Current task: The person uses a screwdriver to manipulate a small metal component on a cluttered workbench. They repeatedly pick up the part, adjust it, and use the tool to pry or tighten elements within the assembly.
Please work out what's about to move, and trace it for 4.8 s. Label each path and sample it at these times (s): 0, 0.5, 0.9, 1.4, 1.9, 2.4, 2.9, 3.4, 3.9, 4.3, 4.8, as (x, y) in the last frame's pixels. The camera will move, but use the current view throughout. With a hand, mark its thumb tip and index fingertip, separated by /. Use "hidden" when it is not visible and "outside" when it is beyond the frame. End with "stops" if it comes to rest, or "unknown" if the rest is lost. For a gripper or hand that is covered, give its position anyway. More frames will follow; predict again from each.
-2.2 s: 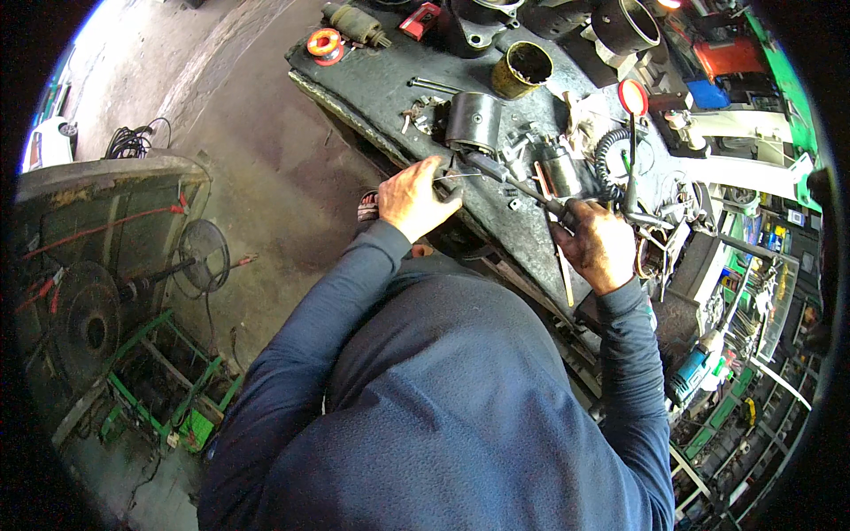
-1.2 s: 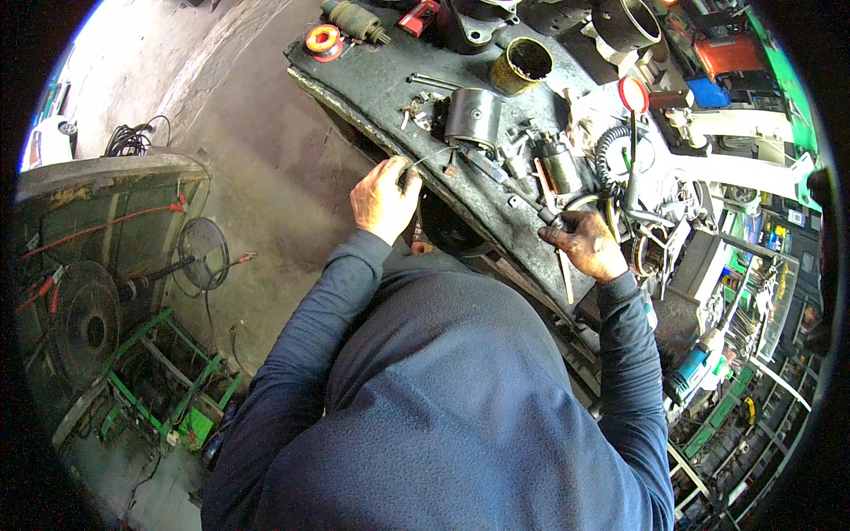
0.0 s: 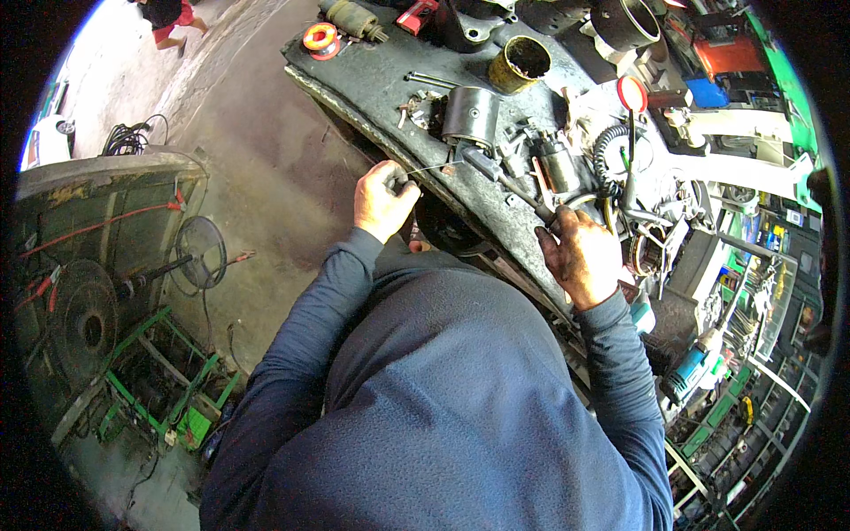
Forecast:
thin solder wire: (428, 169) (450, 179) (458, 174) stops
left hand: (416, 184)/(403, 184) (445, 182)/(433, 162) (453, 181)/(440, 160) (452, 185)/(437, 160) (450, 178)/(439, 158) (454, 181)/(439, 158) (456, 179)/(438, 156) (456, 179)/(438, 156) (458, 179)/(442, 156) stops
right hand: (542, 234)/(563, 223) (552, 229)/(567, 213) (547, 230)/(565, 226) (558, 219)/(570, 207) (559, 219)/(570, 208) (553, 222)/(571, 221) (553, 223)/(569, 218) (556, 219)/(569, 210) stops

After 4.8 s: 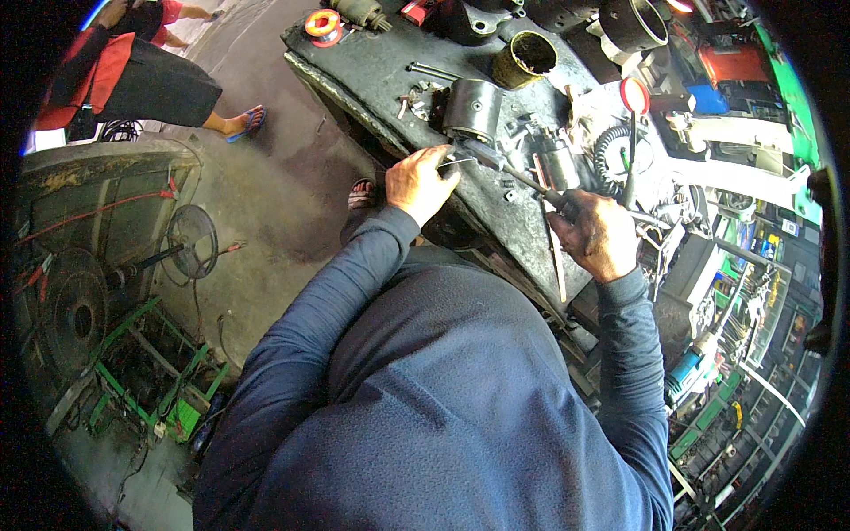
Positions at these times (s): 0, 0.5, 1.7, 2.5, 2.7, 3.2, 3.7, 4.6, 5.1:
thin solder wire: (456, 162) (456, 162) (421, 148) (426, 148) (433, 146) (454, 98) (450, 98) (427, 131) (432, 142)
left hand: (457, 173)/(446, 148) (458, 171)/(446, 147) (406, 164)/(398, 157) (407, 159)/(403, 154) (416, 156)/(408, 153) (446, 111)/(438, 100) (459, 115)/(394, 80) (406, 136)/(391, 128) (416, 156)/(403, 150)
right hand: (557, 220)/(566, 205) (552, 224)/(564, 217) (555, 216)/(569, 207) (545, 225)/(560, 218) (541, 229)/(556, 221) stops

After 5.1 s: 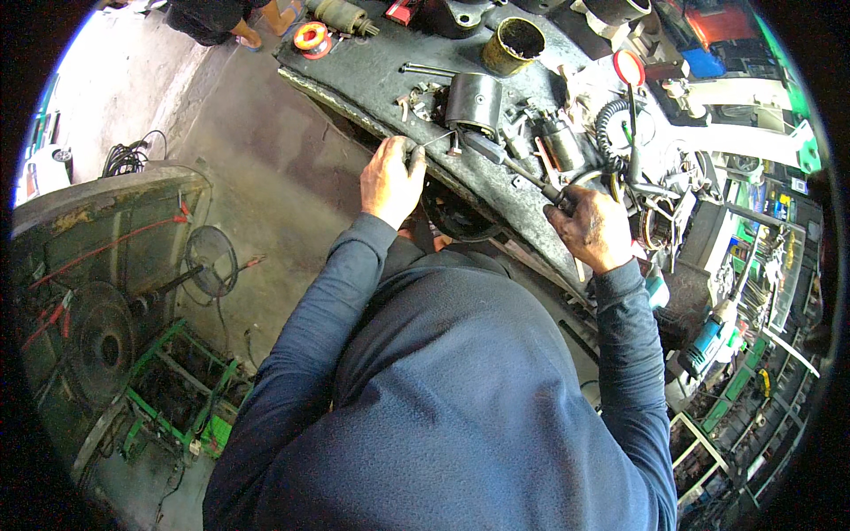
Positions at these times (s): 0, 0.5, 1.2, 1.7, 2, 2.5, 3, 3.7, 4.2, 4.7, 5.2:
large soldering iron with dark handle: (527, 175) (528, 175) (527, 176) (528, 176) (528, 175) (527, 175) (528, 176) (527, 175) (528, 176) (536, 192) (535, 185)
left hand: (420, 153)/(407, 149) (422, 152)/(410, 149) (425, 149)/(411, 144) (428, 149)/(409, 138) (428, 148)/(409, 134) (431, 148)/(410, 134) (434, 146)/(414, 133) (442, 144)/(420, 128) (443, 139)/(427, 129) (423, 154)/(409, 138) (419, 147)/(409, 137)
right hand: (551, 214)/(566, 205) (552, 214)/(566, 206) (552, 213)/(568, 206) (550, 213)/(567, 208) (552, 211)/(566, 206) (551, 213)/(566, 205) (551, 212)/(566, 204) (551, 213)/(566, 204) (551, 212)/(566, 207) (557, 227)/(572, 229) (558, 221)/(571, 219)

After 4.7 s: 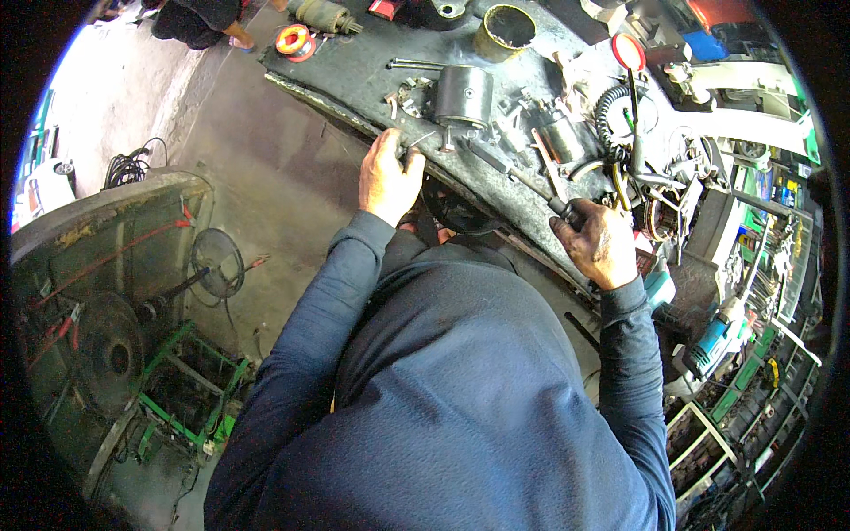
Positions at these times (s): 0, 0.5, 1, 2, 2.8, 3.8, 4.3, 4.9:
large soldering iron with dark handle: (534, 186) (531, 179) (530, 172) (527, 160) (528, 165) (528, 160) (528, 160) (544, 238)
thin solder wire: (420, 139) (420, 130) (429, 135) (432, 135) (433, 139) (435, 134) (437, 132) (371, 181)
left hand: (416, 152)/(401, 136) (411, 144)/(402, 134) (427, 146)/(413, 137) (429, 147)/(416, 135) (431, 150)/(419, 137) (436, 141)/(427, 133) (439, 139)/(429, 132) (359, 190)/(362, 185)
right hand: (556, 223)/(572, 224) (556, 217)/(571, 213) (555, 208)/(570, 200) (559, 196)/(574, 181) (559, 200)/(572, 181) (560, 196)/(571, 182) (558, 197)/(572, 186) (564, 271)/(578, 268)

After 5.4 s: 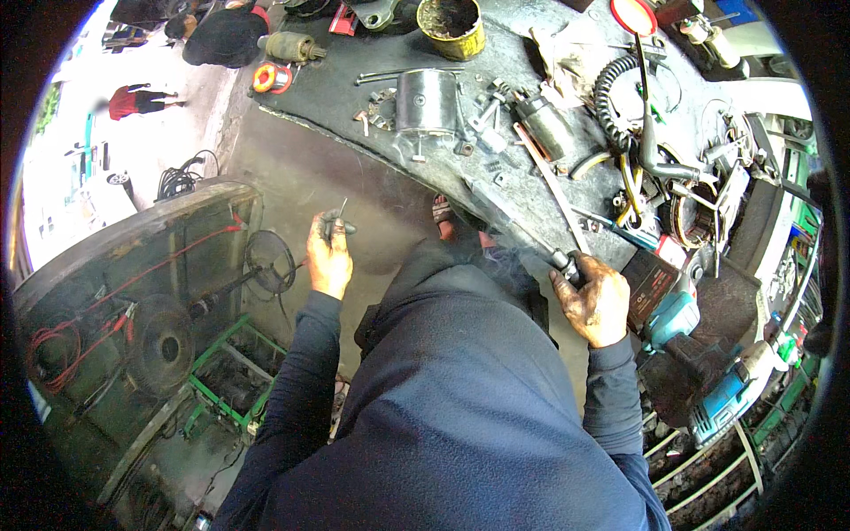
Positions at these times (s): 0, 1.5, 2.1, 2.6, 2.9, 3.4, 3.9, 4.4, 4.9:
large soldering iron with dark handle: (535, 242) outside outside stops
thin solder wire: (343, 207) (281, 165) (292, 167) hidden hidden hidden hidden (284, 156) hidden
left hand: (339, 220)/(340, 217) (282, 166)/(281, 169) (289, 174)/(288, 177) (275, 249)/(276, 252) (272, 246)/(273, 250) (274, 244)/(275, 249) (275, 234)/(274, 234) (285, 164)/(290, 151) (393, 92)/(383, 89)
right hand: (555, 278)/(574, 267) outside unknown

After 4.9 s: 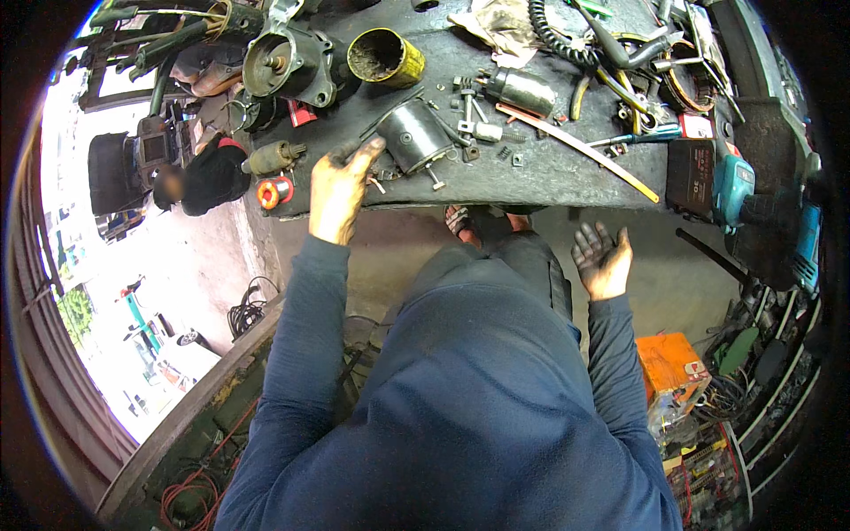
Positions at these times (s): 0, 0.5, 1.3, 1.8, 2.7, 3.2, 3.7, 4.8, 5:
cylindrical metal starter motor housing: (414, 135) (415, 134) (394, 140) (378, 178) (315, 202) (339, 215) (381, 229) (424, 183) (412, 189)
left hand: (379, 146)/(370, 148) (425, 125)/(404, 135) (397, 133)/(397, 132) (347, 165)/(371, 144) (283, 213)/(342, 182) (359, 229)/(353, 178) (402, 250)/(393, 193) (446, 214)/(387, 163) (417, 233)/(390, 178)
right hand: (623, 227)/(596, 225) (613, 227)/(596, 225) (567, 220)/(564, 215) (491, 224)/(493, 195) (334, 235)/(315, 174) (356, 209)/(365, 173) (405, 182)/(403, 183) (428, 222)/(428, 151) (450, 205)/(403, 149)

